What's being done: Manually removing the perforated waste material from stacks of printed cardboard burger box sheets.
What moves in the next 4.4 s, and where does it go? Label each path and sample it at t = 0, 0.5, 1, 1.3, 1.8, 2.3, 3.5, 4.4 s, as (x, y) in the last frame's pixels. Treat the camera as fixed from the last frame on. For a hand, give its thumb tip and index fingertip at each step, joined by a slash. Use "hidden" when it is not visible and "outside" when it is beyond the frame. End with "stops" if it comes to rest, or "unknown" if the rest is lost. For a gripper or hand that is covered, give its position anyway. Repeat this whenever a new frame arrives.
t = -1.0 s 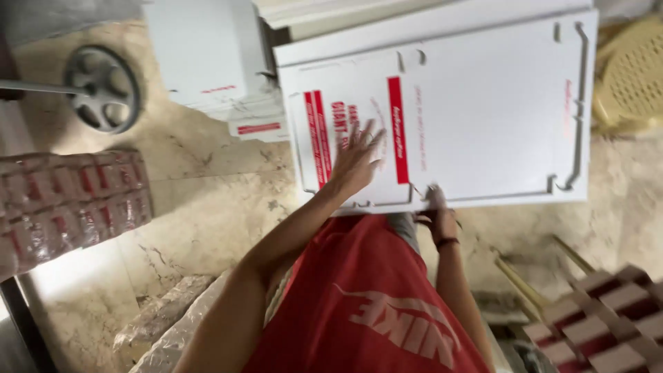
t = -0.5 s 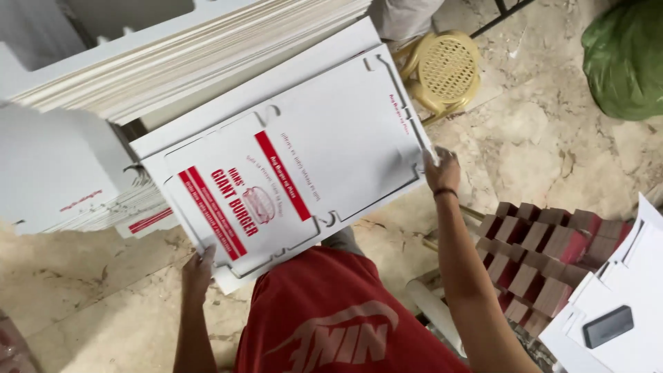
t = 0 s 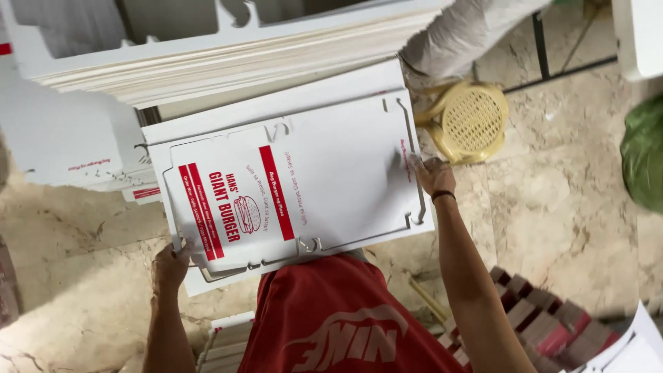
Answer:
white cardboard waste frame: (295, 186) (302, 192) (300, 197) (290, 188) (276, 206) (290, 222) outside outside
left hand: (193, 244)/(182, 245) (182, 246)/(175, 248) (145, 247)/(135, 247) (92, 265)/(94, 287) (35, 323)/(19, 321) outside outside (123, 89)/(125, 77)
right hand: (414, 164)/(420, 172) (424, 161)/(428, 165) (436, 149)/(440, 153) (455, 137)/(458, 141) (489, 144)/(493, 141) (483, 104)/(484, 99) outside (389, 49)/(369, 32)

